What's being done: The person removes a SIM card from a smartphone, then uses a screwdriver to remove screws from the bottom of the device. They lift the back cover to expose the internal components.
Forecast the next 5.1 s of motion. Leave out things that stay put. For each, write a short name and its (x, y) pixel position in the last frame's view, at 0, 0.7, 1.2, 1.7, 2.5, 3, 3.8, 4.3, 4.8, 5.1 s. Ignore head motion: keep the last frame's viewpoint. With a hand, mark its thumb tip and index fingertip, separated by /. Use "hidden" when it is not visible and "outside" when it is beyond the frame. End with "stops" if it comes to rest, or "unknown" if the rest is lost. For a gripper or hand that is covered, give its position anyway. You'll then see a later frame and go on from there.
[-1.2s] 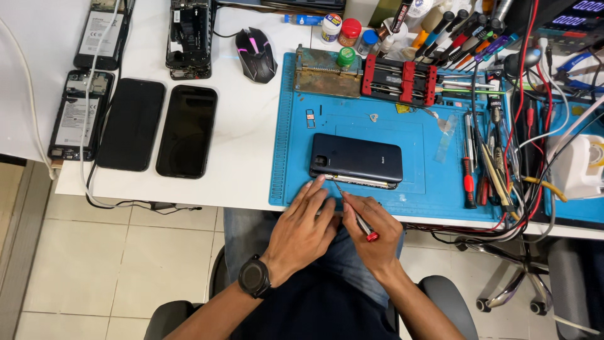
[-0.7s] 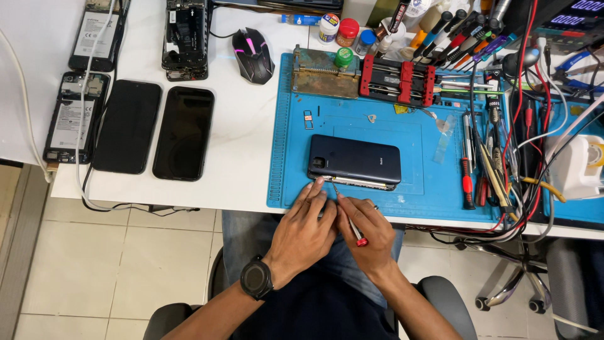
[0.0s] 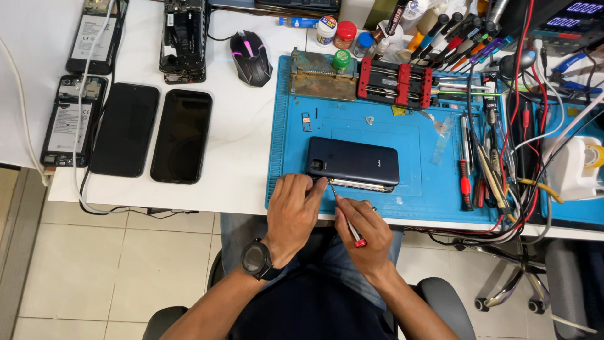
red-capped silver screwdriver: (349, 222) (350, 216) (356, 213) (368, 211) (374, 210) (369, 198) (348, 214) (391, 171) (368, 158) (399, 142)
dark blue phone back cover: (353, 161) (353, 161) (353, 161) (353, 161) (353, 161) (353, 161) (353, 161) (353, 161) (352, 160) (353, 140)
left hand: (319, 184)/(322, 180) (318, 184)/(323, 180) (316, 185)/(323, 182) (309, 147)/(310, 153) (307, 123)/(317, 118) (340, 228)/(335, 210) (337, 219)/(331, 213) stops
right hand: (337, 206)/(334, 197) (339, 203)/(336, 196) (341, 204)/(338, 195) (358, 204)/(352, 195) (359, 202)/(360, 196) (359, 194)/(354, 189) (342, 211)/(339, 202) (378, 170)/(373, 149) (368, 189)/(350, 152) (380, 167)/(361, 142)

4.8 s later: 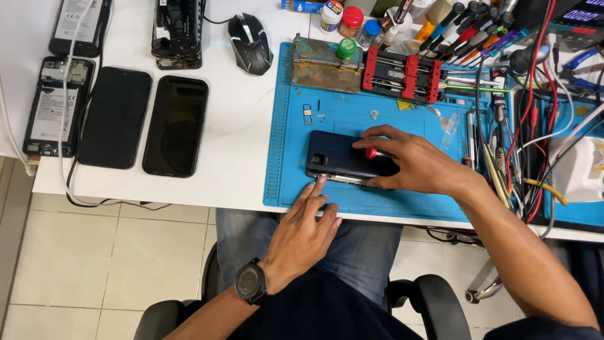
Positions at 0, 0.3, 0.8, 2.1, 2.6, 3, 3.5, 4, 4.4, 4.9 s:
red-capped silver screwdriver: (373, 154) (407, 139) (347, 163) (433, 134) stops
dark blue phone back cover: (354, 155) (357, 134) (297, 186) (279, 211) (324, 228) (359, 237) (362, 242) (363, 251) (364, 242) (367, 238)
left hand: (339, 217)/(333, 209) (340, 219)/(336, 209) (295, 175)/(304, 150) (235, 253)/(240, 167) (281, 266)/(289, 168) (318, 299)/(315, 173) (326, 307)/(316, 176) (322, 326)/(319, 182) (326, 306)/(311, 178) (335, 295)/(317, 177)
right hand: (370, 186)/(353, 147) (384, 164)/(365, 137) (349, 167)/(328, 174) (318, 109)/(334, 108) (324, 180)/(333, 179) (342, 189)/(341, 188) (344, 201)/(346, 191) (347, 203)/(345, 197) (343, 192)/(343, 190) (347, 192)/(346, 194)

